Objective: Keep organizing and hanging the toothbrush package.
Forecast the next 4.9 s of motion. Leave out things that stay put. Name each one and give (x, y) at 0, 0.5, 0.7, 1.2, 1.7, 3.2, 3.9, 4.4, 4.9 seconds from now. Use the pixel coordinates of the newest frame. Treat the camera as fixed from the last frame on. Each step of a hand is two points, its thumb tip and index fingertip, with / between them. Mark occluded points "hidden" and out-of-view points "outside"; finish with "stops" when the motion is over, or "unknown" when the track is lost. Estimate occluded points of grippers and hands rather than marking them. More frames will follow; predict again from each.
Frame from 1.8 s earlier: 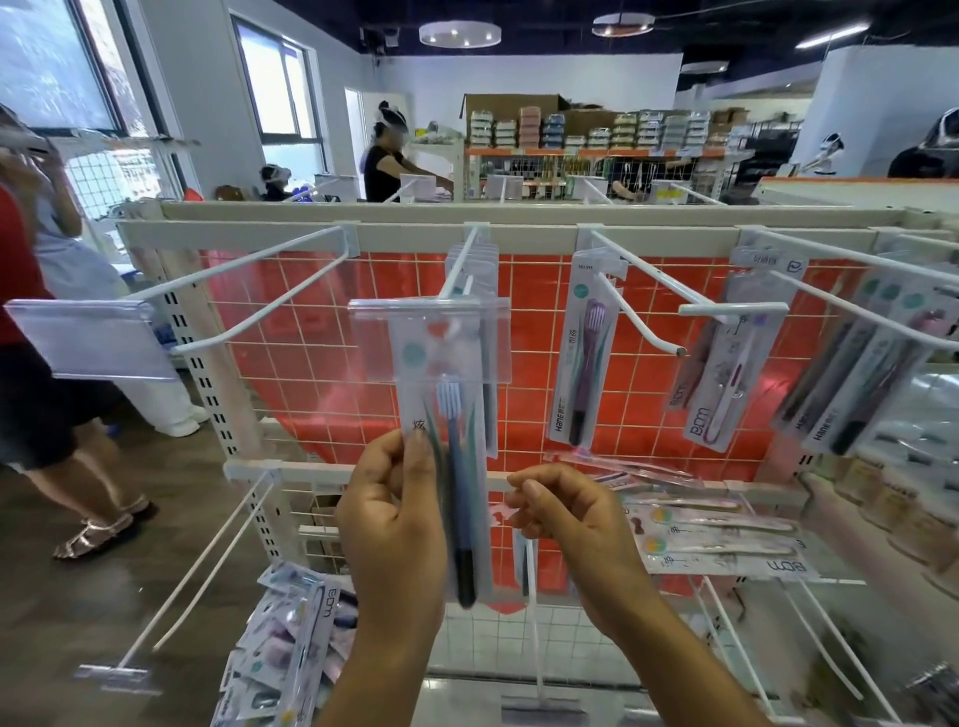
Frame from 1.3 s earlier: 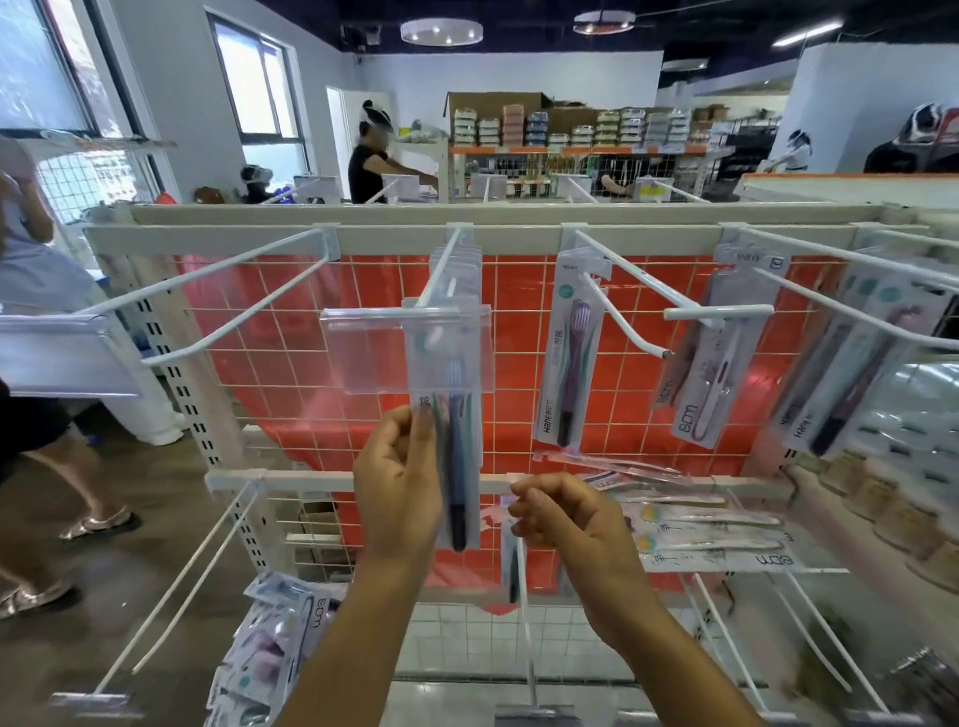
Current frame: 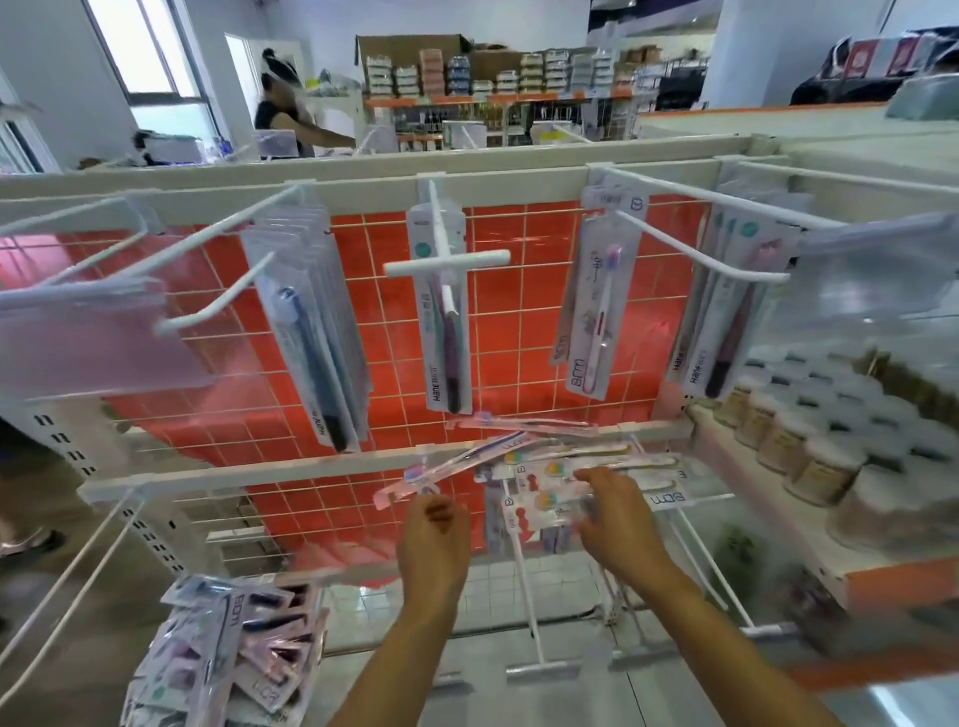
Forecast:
yellow-bristle toothbrush pack: (577, 507) (591, 508) (593, 512) (582, 520) (593, 571) (425, 609) (330, 669) (280, 710) outside
yellow-bristle toothbrush pack: (592, 474) (588, 479) (590, 490) (592, 509) (608, 556) (475, 581) (384, 645) (337, 675) (336, 698)
left hand: (456, 503)/(457, 501) (582, 545)/(590, 530) (589, 546)/(589, 533) (585, 533)/(594, 531) (570, 538)/(565, 519) (433, 557)/(451, 537) (348, 600)/(371, 589) (306, 639)/(331, 623) (298, 655)/(326, 634)
right hand: (578, 519)/(574, 472) (598, 515)/(592, 462) (606, 519)/(593, 474) (589, 554)/(593, 519) (564, 552)/(572, 508) (464, 555)/(460, 531) (392, 612)/(385, 588) (352, 631)/(346, 602) (347, 649)/(336, 619)

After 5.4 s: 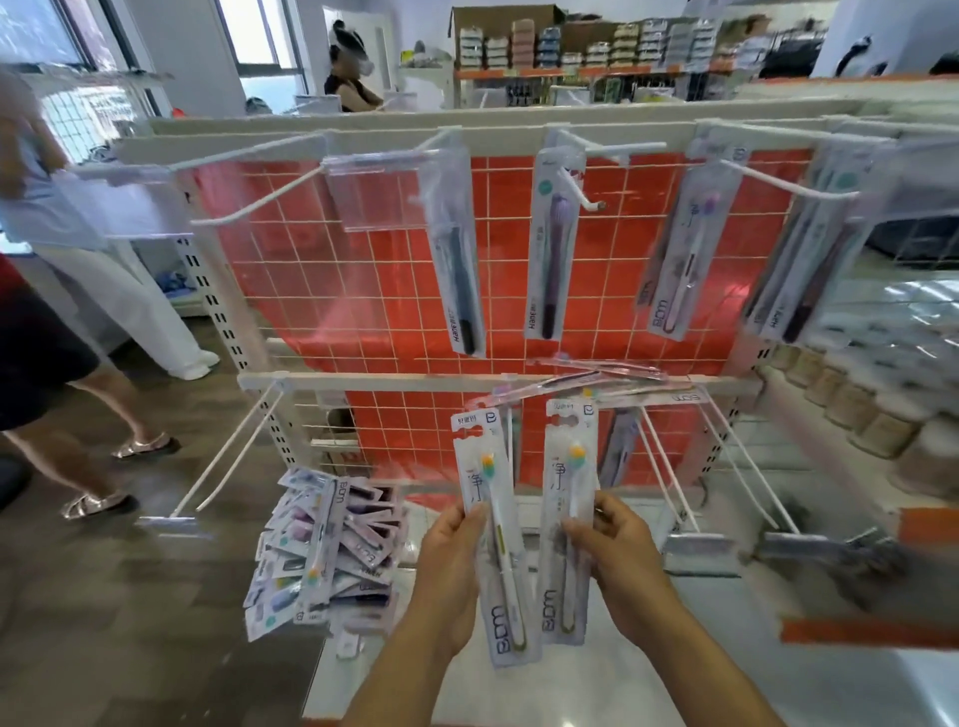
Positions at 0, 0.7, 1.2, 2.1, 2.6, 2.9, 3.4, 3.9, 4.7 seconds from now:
yellow-bristle toothbrush pack: (498, 540) (523, 604) (486, 645) (563, 629) (556, 577) (548, 561) (556, 544) (562, 592) (564, 605)
yellow-bristle toothbrush pack: (568, 520) (639, 594) (592, 640) (610, 637) (602, 579) (591, 568) (594, 550) (593, 585) (598, 582)
left hand: (486, 505)/(501, 499) (509, 562)/(530, 562) (482, 599)/(501, 597) (564, 621)/(572, 621) (549, 566)/(560, 552) (540, 558)/(550, 542) (549, 542)/(555, 534) (559, 570)/(573, 562) (563, 570)/(575, 568)
right hand: (561, 524)/(556, 497) (625, 612)/(625, 585) (584, 621)/(577, 609) (608, 629)/(599, 618) (596, 582)/(588, 573) (588, 572)/(581, 564) (590, 562)/(586, 553) (585, 571)/(588, 561) (593, 557)/(592, 549)

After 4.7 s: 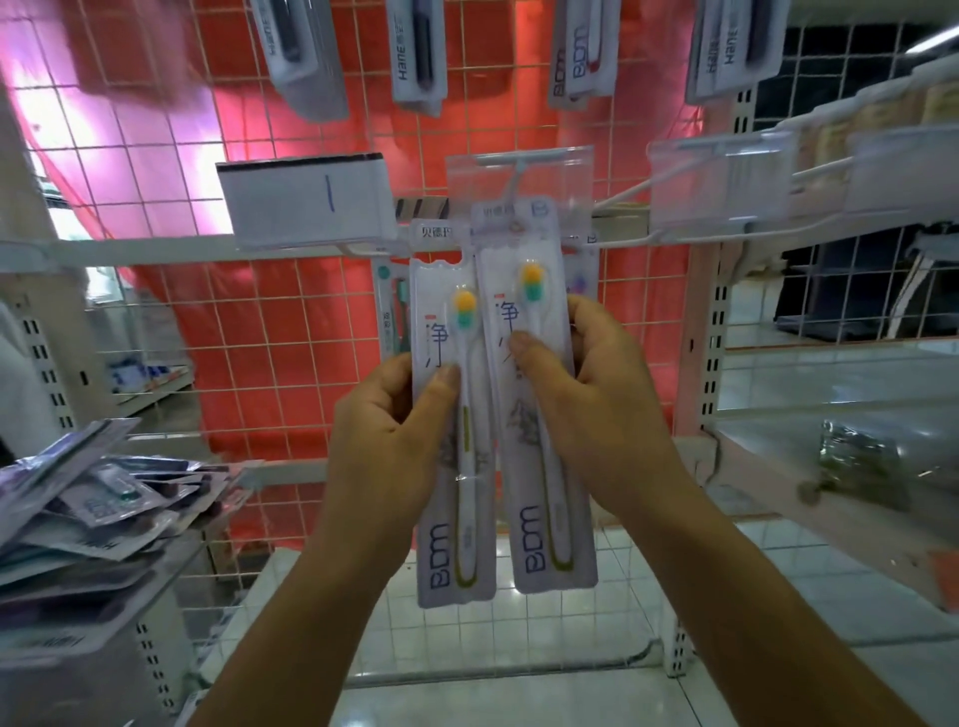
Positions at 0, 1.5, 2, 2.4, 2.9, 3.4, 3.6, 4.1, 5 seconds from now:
yellow-bristle toothbrush pack: (453, 420) (518, 389) (518, 383) (503, 350) (491, 340) (493, 301) stops
left hand: (453, 362)/(477, 354) (519, 347)/(534, 335) (510, 342)/(526, 342) (500, 316)/(506, 341) (490, 340)/(471, 339) (467, 375)/(441, 349) (474, 384)/(456, 361) (475, 23)/(488, 88) (474, 186)/(467, 173)
right hand: (512, 323)/(510, 314) (545, 386)/(555, 370) (573, 355)/(547, 352) (605, 421)/(589, 418) (545, 421)/(536, 414) (465, 429)/(478, 374) (465, 370)/(458, 316) outside/(443, 50) (559, 165)/(553, 165)

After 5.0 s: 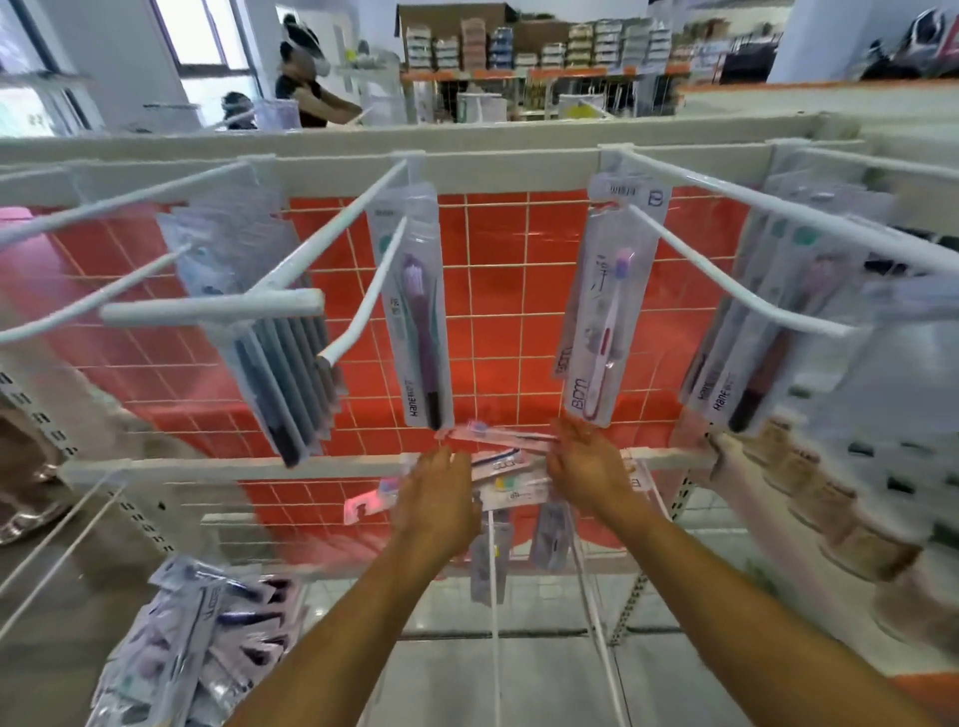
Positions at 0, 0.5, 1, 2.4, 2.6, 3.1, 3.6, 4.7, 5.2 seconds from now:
red-handled toothbrush pack: (509, 438) (505, 449) (507, 464) (490, 469) (501, 473) (530, 545) (523, 607) (451, 677) (394, 720)
navy-handled toothbrush pack: (442, 480) (442, 480) (440, 501) (419, 512) (421, 520) (466, 588) (450, 630) (373, 709) outside
left hand: (476, 494)/(471, 457) (456, 489)/(463, 462) (442, 497)/(456, 471) (433, 508)/(442, 474) (425, 521)/(440, 497) (450, 586)/(467, 568) (445, 586)/(438, 531) outside/(370, 672) outside/(309, 719)
right hand: (553, 446)/(551, 415) (552, 448)/(546, 425) (547, 482)/(551, 453) (498, 533)/(530, 483) (500, 537)/(525, 490) (511, 596)/(515, 568) (476, 671)/(483, 598) (415, 704)/(404, 668) outside

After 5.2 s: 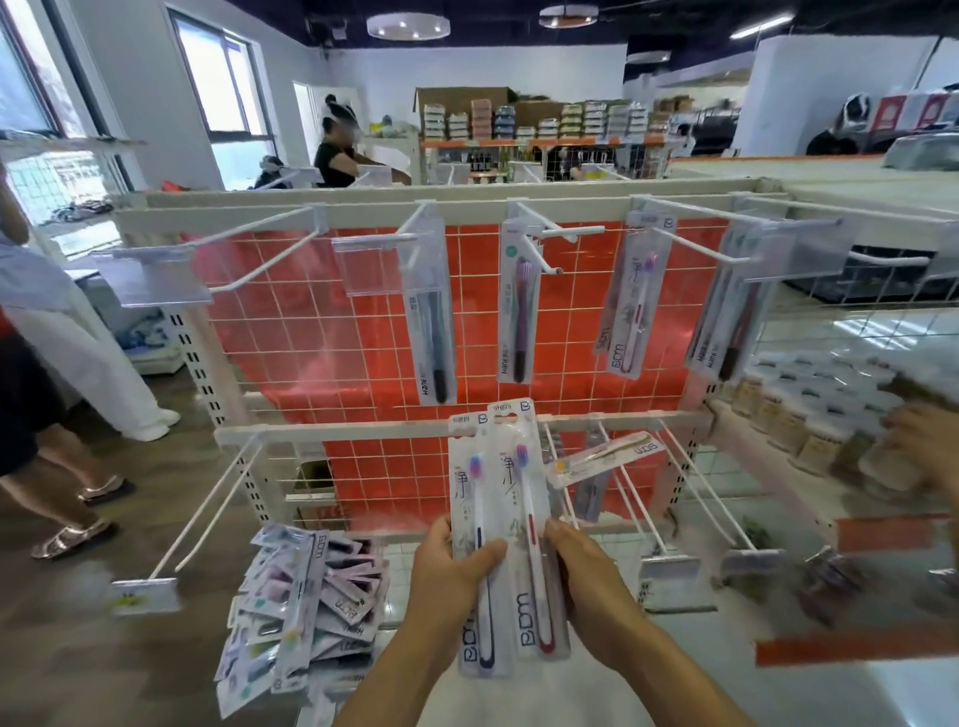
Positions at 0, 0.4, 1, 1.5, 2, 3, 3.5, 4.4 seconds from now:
red-handled toothbrush pack: (530, 529) (554, 527) (613, 480) (659, 412) (708, 378) (652, 324) (634, 306) (631, 304)
navy-handled toothbrush pack: (479, 547) (504, 543) (571, 491) (592, 455) (595, 451) (598, 460) (605, 457) (580, 513)
left hand: (502, 544)/(485, 519) (530, 540)/(513, 517) (600, 493)/(584, 469) (624, 457)/(603, 435) (624, 450)/(604, 429) (626, 461)/(606, 441) (616, 445)/(610, 439) (572, 495)/(584, 480)
right hand: (544, 516)/(510, 520) (550, 531)/(535, 518) (635, 471)/(614, 463) (671, 413)/(666, 398) (726, 383)/(712, 377) (661, 322)/(655, 321) (653, 328)/(647, 334) (594, 495)/(572, 485)

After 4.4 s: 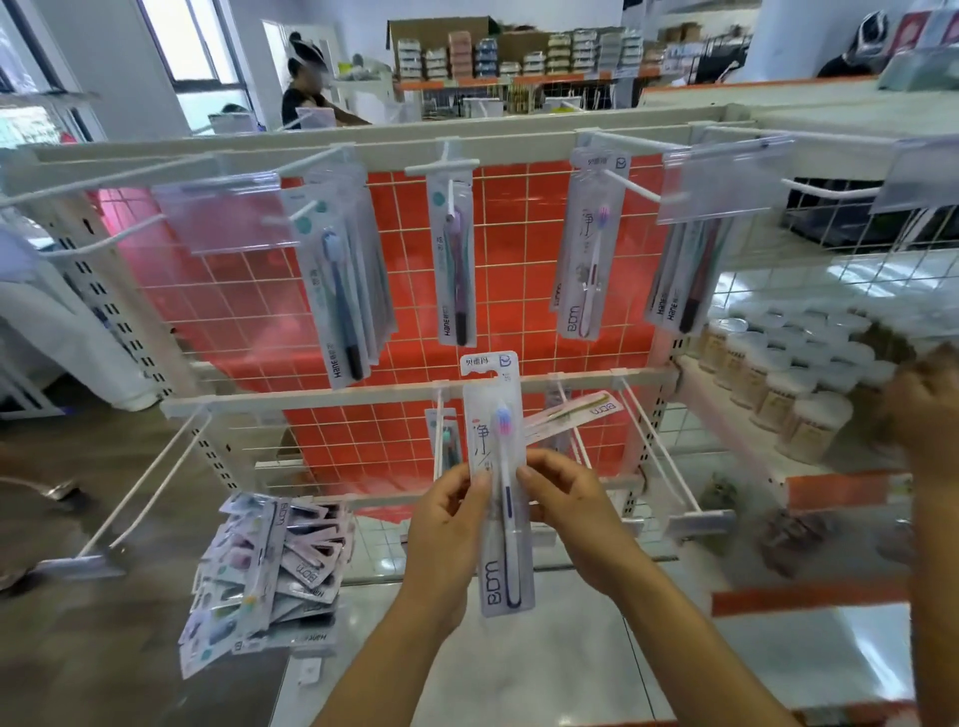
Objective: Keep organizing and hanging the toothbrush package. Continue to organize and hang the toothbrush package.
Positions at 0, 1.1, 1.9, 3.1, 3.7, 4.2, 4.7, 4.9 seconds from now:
navy-handled toothbrush pack: (499, 484) (509, 620) (515, 632) (594, 584) (576, 488) (563, 466) stops
left hand: (488, 466)/(503, 450) (499, 633)/(505, 620) (506, 608)/(515, 604) (570, 570)/(582, 571) (522, 565)/(527, 561) (513, 570)/(514, 564) (501, 581)/(503, 576) (492, 595)/(495, 590)
right hand: (516, 465)/(494, 455) (520, 622)/(504, 621) (529, 621)/(522, 596) (575, 572)/(614, 537) (558, 484)/(586, 454) (548, 464)/(573, 434) (543, 500)/(572, 470) (534, 544)/(547, 515)

